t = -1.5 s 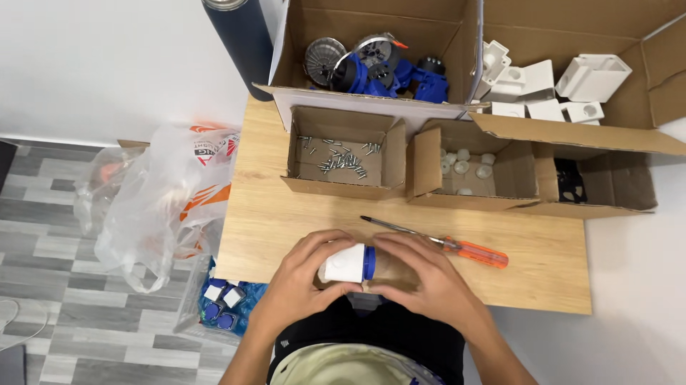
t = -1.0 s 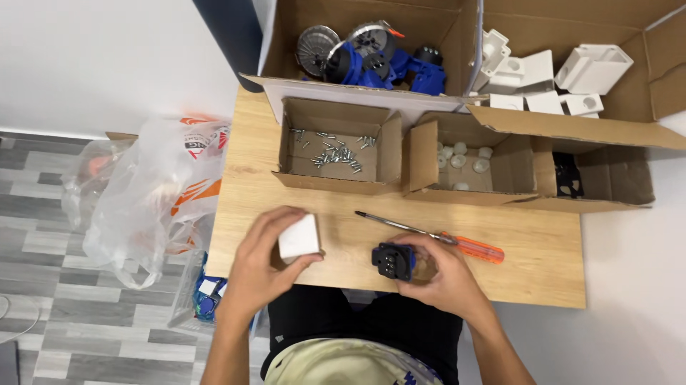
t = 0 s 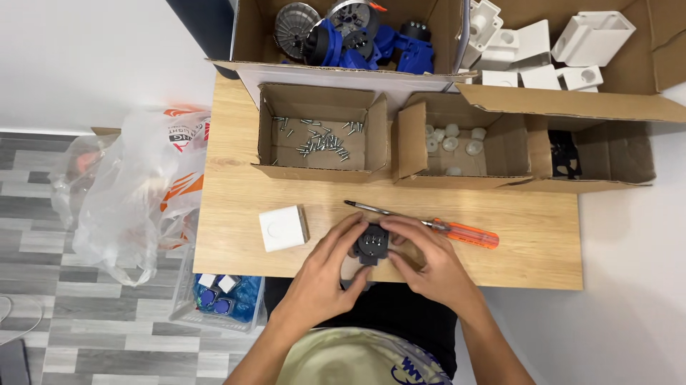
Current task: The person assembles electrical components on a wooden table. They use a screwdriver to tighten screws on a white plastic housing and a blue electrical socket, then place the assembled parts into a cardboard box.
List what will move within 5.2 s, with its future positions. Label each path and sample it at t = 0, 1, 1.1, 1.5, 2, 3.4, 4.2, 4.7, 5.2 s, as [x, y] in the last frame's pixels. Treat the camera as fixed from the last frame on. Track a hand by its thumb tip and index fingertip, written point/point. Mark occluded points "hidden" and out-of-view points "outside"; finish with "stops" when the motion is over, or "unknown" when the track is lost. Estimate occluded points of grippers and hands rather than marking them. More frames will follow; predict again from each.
black rubber gasket: [370, 255] [370, 251] [370, 251] [372, 249] [372, 242] [379, 272] [379, 279] [382, 271] [385, 278]
left hand: [366, 266]/[367, 223] [369, 268]/[362, 220] [370, 268]/[364, 221] [375, 267]/[363, 222] [377, 267]/[363, 223] [367, 276]/[364, 254] [368, 282]/[368, 279] [365, 278]/[356, 272] [364, 281]/[369, 273]
right hand: [389, 252]/[381, 224] [376, 267]/[377, 256] [369, 275]/[380, 260] [376, 267]/[378, 256] [386, 250]/[382, 251] [400, 270]/[398, 266] [405, 282]/[401, 264] [391, 281]/[398, 260] [390, 282]/[390, 261]

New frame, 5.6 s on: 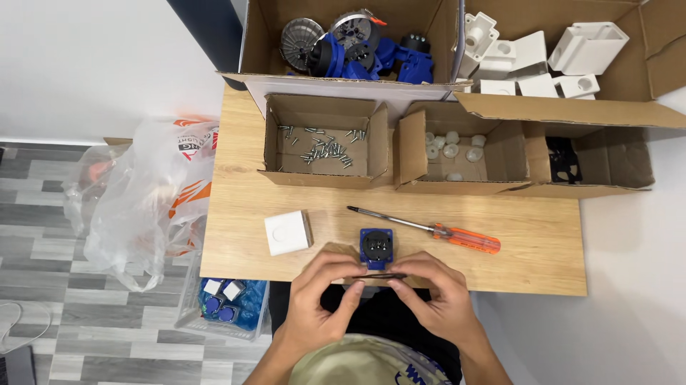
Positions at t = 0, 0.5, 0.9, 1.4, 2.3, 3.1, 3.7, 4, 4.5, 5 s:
left hand: [359, 282]/[363, 270] [358, 279]/[362, 271] [372, 289]/[371, 274] [365, 283]/[367, 280] [373, 289]/[369, 285] [383, 294]/[376, 271] [380, 275]/[375, 257] [394, 270]/[379, 224] [394, 264]/[381, 220] [397, 264]/[381, 220]
right hand: [390, 283]/[393, 269] [394, 286]/[401, 268] [397, 284]/[394, 273] [394, 283]/[395, 272] [398, 286]/[395, 280] [399, 275]/[397, 258] [624, 194]/[630, 185] [517, 219]/[522, 213] [396, 251]/[396, 239] [429, 244]/[440, 224]

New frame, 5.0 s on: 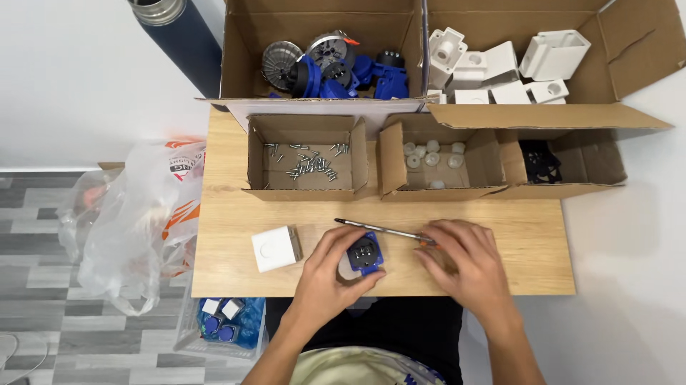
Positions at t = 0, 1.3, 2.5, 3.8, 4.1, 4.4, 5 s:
orange-handled screwdriver: [423, 238] [458, 300] [454, 304] [451, 306] [450, 307] [448, 308] [468, 286]
left hand: [383, 272]/[365, 230] [384, 265]/[366, 230] [383, 264]/[363, 226] [380, 258]/[363, 225] [381, 260]/[364, 226] [382, 261]/[364, 224] [380, 261]/[352, 220]
right hand: [415, 251]/[423, 231] [463, 318]/[458, 299] [455, 313]/[457, 299] [454, 314]/[453, 303] [452, 322]/[453, 308] [452, 324]/[452, 308] [468, 298]/[471, 279]

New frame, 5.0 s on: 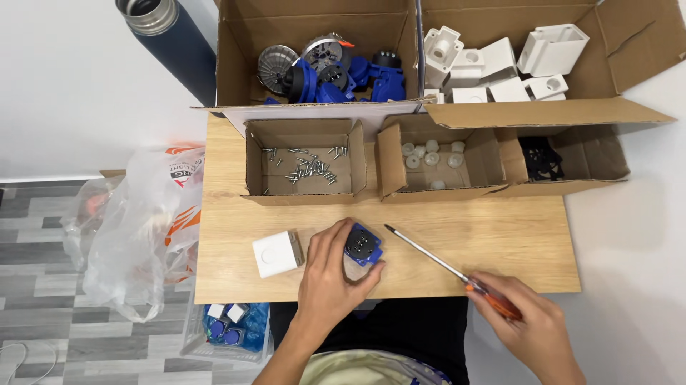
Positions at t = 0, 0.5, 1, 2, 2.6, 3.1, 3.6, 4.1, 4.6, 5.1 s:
blue socket with flip lid: [362, 245] [362, 246] [361, 247] [360, 246] [360, 250] [364, 252] [369, 253] [376, 251] [376, 250] [379, 243]
orange-handled screwdriver: [471, 283] [452, 251] [449, 245] stops
left hand: [381, 260]/[351, 221] [377, 258]/[354, 224] [375, 259]/[356, 225] [370, 257]/[355, 228] [356, 263]/[362, 233] [367, 261]/[360, 227] [367, 272]/[360, 228] [401, 281]/[368, 225] [389, 265]/[367, 224] [345, 239]/[368, 224]
right hand: [471, 295]/[473, 276] [449, 262]/[454, 248] [442, 250]/[451, 241] [440, 252]/[453, 242] [446, 249]/[450, 244] [390, 283]/[398, 251] [365, 273]/[370, 234] [369, 274]/[393, 242] [371, 268]/[384, 234] [375, 264]/[384, 230]

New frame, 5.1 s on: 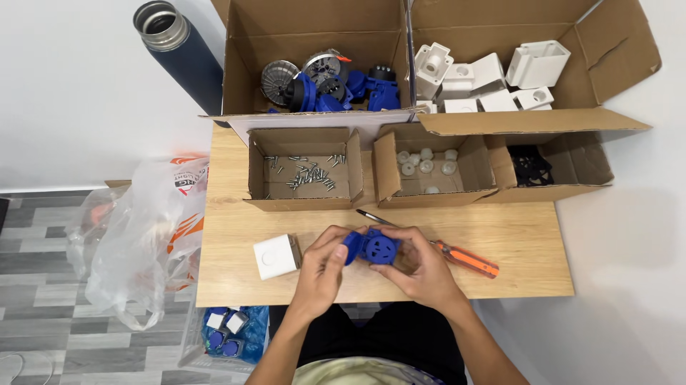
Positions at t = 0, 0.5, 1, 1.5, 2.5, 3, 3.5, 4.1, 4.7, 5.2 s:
left hand: [344, 243]/[366, 230] [328, 238]/[359, 236] [328, 240]/[356, 227] [333, 243]/[362, 232] [356, 258]/[361, 225] [374, 264]/[363, 224] [381, 266]/[361, 220] [375, 266]/[355, 222] [366, 269]/[367, 225] [368, 270]/[370, 227]

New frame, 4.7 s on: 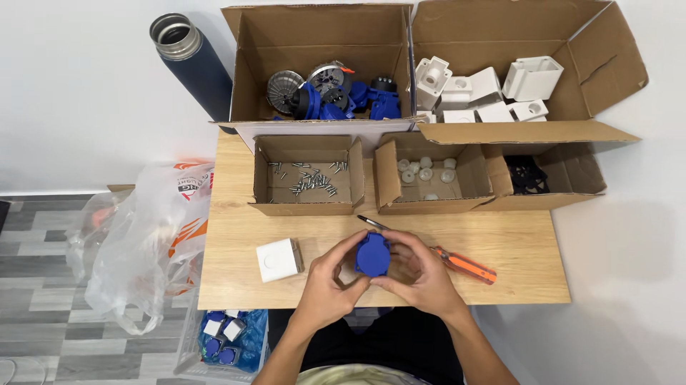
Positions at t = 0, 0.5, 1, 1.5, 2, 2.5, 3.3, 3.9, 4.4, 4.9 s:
blue socket with flip lid: [373, 256] [374, 259] [378, 271] [381, 273] [376, 266] stops
left hand: [367, 274]/[369, 230] [369, 274]/[372, 232] [382, 289]/[380, 247] [382, 292]/[384, 253] [371, 281]/[376, 242] stops
right hand: [372, 282]/[380, 234] [369, 286]/[380, 237] [410, 259]/[392, 250] [418, 240]/[397, 245] [370, 293]/[382, 244] [373, 287]/[380, 236] stops

